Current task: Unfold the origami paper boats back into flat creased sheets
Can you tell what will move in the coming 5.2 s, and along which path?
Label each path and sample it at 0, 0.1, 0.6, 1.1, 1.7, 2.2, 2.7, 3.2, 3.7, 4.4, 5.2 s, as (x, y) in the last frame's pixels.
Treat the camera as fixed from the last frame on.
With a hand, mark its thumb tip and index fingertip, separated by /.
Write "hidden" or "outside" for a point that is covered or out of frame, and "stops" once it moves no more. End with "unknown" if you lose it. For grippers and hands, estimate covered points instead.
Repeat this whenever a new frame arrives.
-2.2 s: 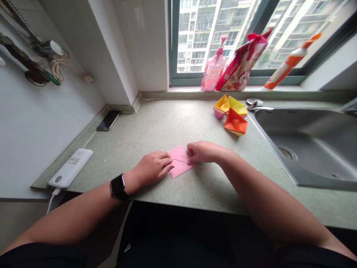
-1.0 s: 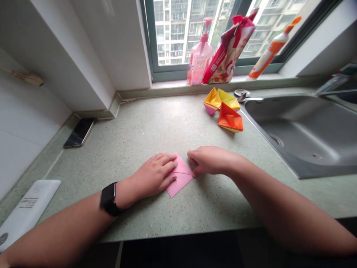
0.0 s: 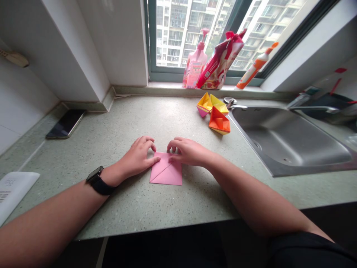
pink folded origami paper: (167, 169) (167, 170) (168, 143) (167, 130) (166, 146) (160, 152) (161, 151) (162, 152) (161, 154) stops
left hand: (159, 158)/(155, 155) (159, 156)/(154, 155) (153, 137)/(147, 141) (149, 133)/(146, 139) (158, 153)/(160, 142) (152, 150)/(156, 151) (155, 159)/(157, 161) (158, 155)/(157, 162) (156, 153)/(153, 158) (157, 153)/(154, 153) (169, 175)/(174, 162)
right hand: (171, 159)/(168, 154) (170, 158)/(168, 154) (169, 143)/(166, 141) (166, 144)/(165, 142) (169, 142)/(162, 141) (167, 148)/(162, 150) (171, 156)/(169, 159) (169, 156)/(170, 157) (167, 152)/(170, 154) (166, 153)/(171, 156) (164, 152)/(167, 151)

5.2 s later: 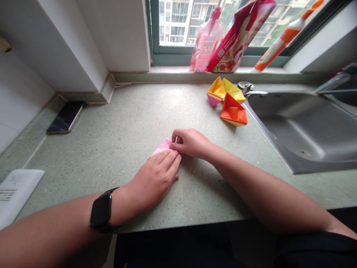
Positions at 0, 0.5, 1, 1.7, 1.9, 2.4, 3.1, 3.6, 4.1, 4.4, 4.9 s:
pink folded origami paper: (165, 150) (168, 156) (168, 156) (167, 154) (168, 155) (175, 160) (181, 166) stops
left hand: (177, 172)/(182, 158) (180, 187)/(180, 165) (184, 193)/(180, 166) (180, 190)/(178, 160) (181, 192)/(180, 162) (187, 200)/(186, 168) (188, 204)/(193, 177) (188, 205)/(195, 177) (189, 206)/(194, 176) (198, 208)/(199, 174) (199, 207)/(204, 174)
right hand: (170, 146)/(173, 145) (173, 154)/(172, 151) (174, 154)/(176, 152) (172, 149)/(175, 150) (173, 151)/(175, 151) (175, 151)/(173, 152) (184, 157)/(178, 158) stops

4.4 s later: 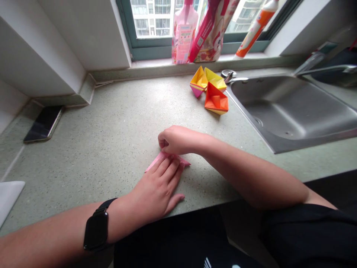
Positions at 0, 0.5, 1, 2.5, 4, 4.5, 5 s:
left hand: (185, 198)/(185, 166) (186, 196)/(190, 165) (185, 196)/(190, 166) (188, 195)/(188, 164) (187, 190)/(176, 168) (184, 189)/(177, 170) (182, 189)/(169, 170)

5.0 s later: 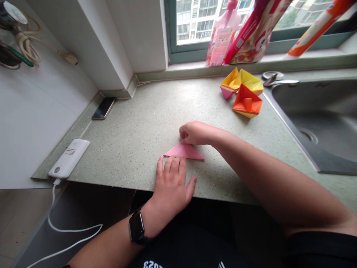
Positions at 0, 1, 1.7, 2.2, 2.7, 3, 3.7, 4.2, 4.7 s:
pink folded origami paper: (184, 152) (184, 153) (182, 153) (183, 153) (182, 155) (183, 155) (181, 154) (181, 154) (181, 144)
left hand: (194, 177)/(185, 158) (184, 177)/(174, 159) (184, 179)/(181, 158) (184, 178)/(183, 159) (186, 178)/(184, 159) (186, 177)/(180, 155) (185, 178)/(173, 159) (162, 159)/(161, 154) (167, 153)/(163, 156)
right hand: (184, 142)/(182, 143) (183, 143)/(182, 144) (184, 143)/(182, 144) (185, 143)/(182, 144) (185, 150)/(184, 151) (185, 154)/(187, 156) (187, 154)/(186, 155) (187, 153)/(185, 156) (187, 145)/(180, 135)

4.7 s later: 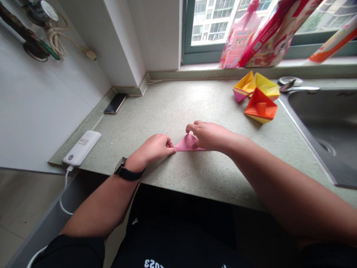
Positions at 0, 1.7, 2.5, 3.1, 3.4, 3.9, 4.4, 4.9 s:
left hand: (174, 151)/(170, 153) (173, 146)/(170, 149) (172, 147)/(167, 145) (174, 148)/(170, 149) (175, 149)/(169, 149) (174, 149)/(168, 149) (164, 140)/(167, 141) (186, 171)/(184, 152)
right hand: (195, 145)/(188, 135) (188, 143)/(186, 142) unknown

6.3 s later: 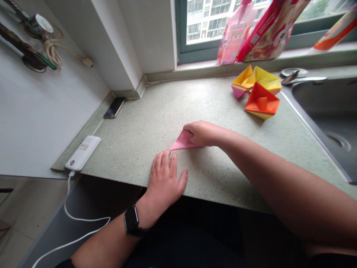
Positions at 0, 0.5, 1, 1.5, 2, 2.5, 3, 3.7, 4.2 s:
left hand: (183, 170)/(177, 153) (180, 170)/(176, 156) (180, 170)/(177, 156) (180, 171)/(178, 156) (176, 171)/(172, 157) (186, 171)/(181, 155) (185, 172)/(181, 155) (193, 173)/(188, 154) (199, 173)/(190, 154)

